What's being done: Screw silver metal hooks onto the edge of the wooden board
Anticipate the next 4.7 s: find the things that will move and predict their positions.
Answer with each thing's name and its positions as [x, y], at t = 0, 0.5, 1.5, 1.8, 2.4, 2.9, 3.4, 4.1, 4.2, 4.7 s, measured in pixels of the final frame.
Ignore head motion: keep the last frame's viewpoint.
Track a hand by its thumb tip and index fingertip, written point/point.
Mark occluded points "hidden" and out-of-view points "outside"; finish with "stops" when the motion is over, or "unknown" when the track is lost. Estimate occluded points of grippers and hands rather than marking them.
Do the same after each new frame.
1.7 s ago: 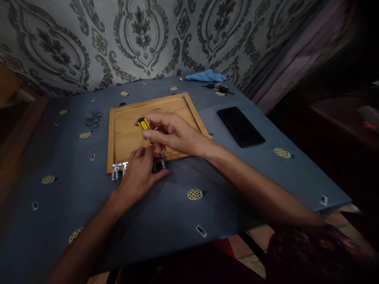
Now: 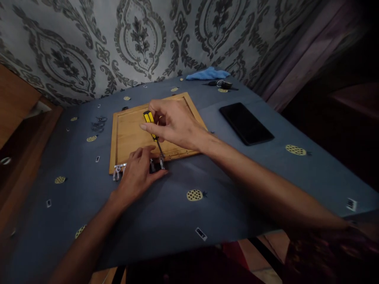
yellow and black screwdriver: [154, 135] [152, 138] [154, 136] [155, 136] [154, 139] [156, 141] [157, 139] [161, 130] [162, 136] [159, 143]
right hand: [141, 125]/[157, 123] [139, 128]/[155, 127] [143, 125]/[157, 126] [143, 124]/[158, 126] [145, 133]/[144, 128] [145, 135]/[149, 128] [148, 136]/[147, 130] [149, 113]/[169, 117] [152, 122]/[169, 125] [156, 130]/[166, 130]

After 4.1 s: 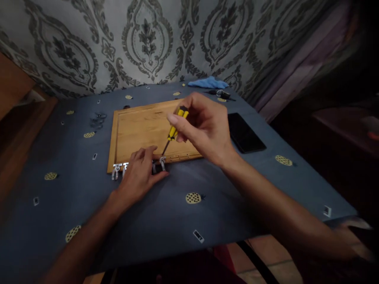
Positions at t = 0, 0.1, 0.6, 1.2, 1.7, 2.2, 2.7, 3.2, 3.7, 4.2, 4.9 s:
yellow and black screwdriver: [172, 133] [172, 139] [166, 145] [158, 145] [155, 146] [157, 147] [160, 147] [160, 147] [159, 147] [146, 145] [147, 146]
right hand: [163, 115]/[180, 120] [164, 124]/[179, 128] [165, 131]/[174, 133] [154, 148]/[156, 138] [150, 145]/[151, 136] [152, 144]/[152, 135] [155, 146]/[156, 134] [156, 143]/[159, 134] [155, 143]/[161, 135] [137, 142]/[149, 137] [146, 143]/[145, 132]

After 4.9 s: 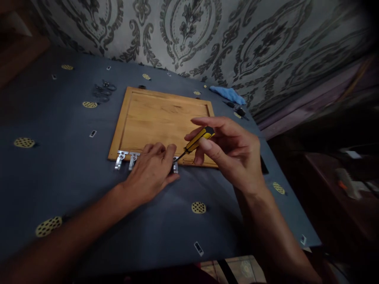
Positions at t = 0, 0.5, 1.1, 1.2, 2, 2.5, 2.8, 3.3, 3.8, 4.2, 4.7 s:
yellow and black screwdriver: [193, 145] [192, 148] [199, 146] [200, 147] [195, 151] [201, 153] [201, 153] [202, 151] [200, 152] [199, 153] [194, 149]
right hand: [196, 142]/[193, 126] [196, 146]/[197, 132] [210, 136]/[211, 130] [209, 137]/[209, 131] [196, 145]/[203, 142] [204, 151]/[201, 147] [202, 149]/[201, 148] [205, 145]/[205, 143] [199, 150]/[202, 146] [197, 154]/[196, 149] [191, 149]/[191, 138]

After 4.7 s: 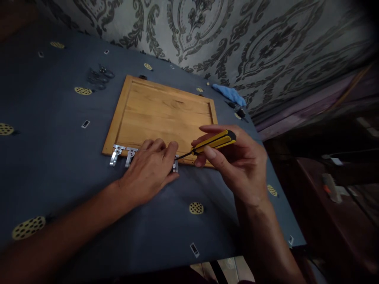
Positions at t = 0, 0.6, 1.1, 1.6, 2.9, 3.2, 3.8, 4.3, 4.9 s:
yellow and black screwdriver: [202, 148] [212, 147] [207, 150] [206, 152] [214, 152] [211, 151] [210, 151] [209, 150] [206, 153]
right hand: [198, 148]/[200, 135] [214, 143]/[214, 133] [208, 146]/[209, 142] [201, 149]/[209, 147] [209, 147]/[216, 150] [205, 148]/[213, 148] [207, 152]/[207, 143] [201, 150]/[209, 146] [198, 157]/[202, 154]

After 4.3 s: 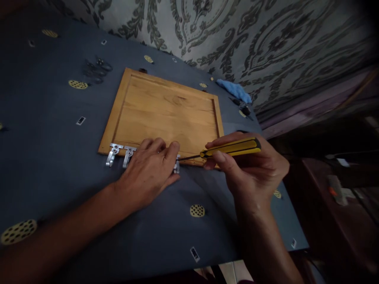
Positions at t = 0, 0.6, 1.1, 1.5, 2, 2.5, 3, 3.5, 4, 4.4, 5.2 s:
yellow and black screwdriver: [214, 152] [210, 156] [211, 157] [250, 171] [252, 189] [257, 190] [237, 163] [233, 163] [227, 158] [268, 161] [227, 142]
left hand: [174, 172]/[175, 153] [174, 171]/[176, 154] [175, 171]/[176, 154] [174, 169]/[180, 150] [177, 170]/[181, 149] [176, 169]/[184, 149] [176, 169]/[182, 151] [175, 169]/[181, 152] [176, 170]/[180, 153] [177, 170]/[181, 151] [169, 146]/[168, 135]
right hand: [205, 151]/[215, 147] [201, 159]/[207, 156] [201, 156]/[212, 154] [236, 166]/[244, 167] [227, 195]/[237, 181] [225, 194]/[244, 178] [219, 165]/[226, 156] [215, 165]/[220, 156] [200, 158]/[216, 164] [233, 158]/[252, 164] [235, 135]/[226, 139]

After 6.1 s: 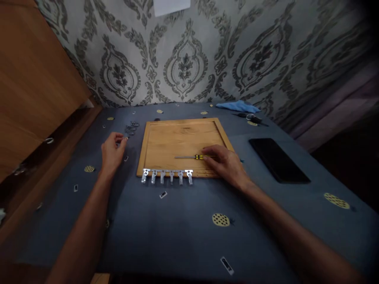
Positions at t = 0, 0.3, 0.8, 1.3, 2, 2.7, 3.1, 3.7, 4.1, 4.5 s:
left hand: [125, 138]/[124, 137] [125, 139]/[124, 137] [159, 156]/[156, 146] [183, 190]/[186, 165] [183, 186]/[186, 163] [184, 187]/[184, 161] [133, 142]/[132, 135] [120, 137]/[116, 132] [127, 133]/[123, 127] [127, 133]/[124, 128]
right hand: [203, 156]/[201, 154] [192, 164]/[186, 166] [185, 184]/[182, 165] [191, 172]/[185, 168] [191, 171]/[184, 171] [199, 165]/[187, 162] [218, 154]/[205, 156] [212, 155]/[206, 156] stops

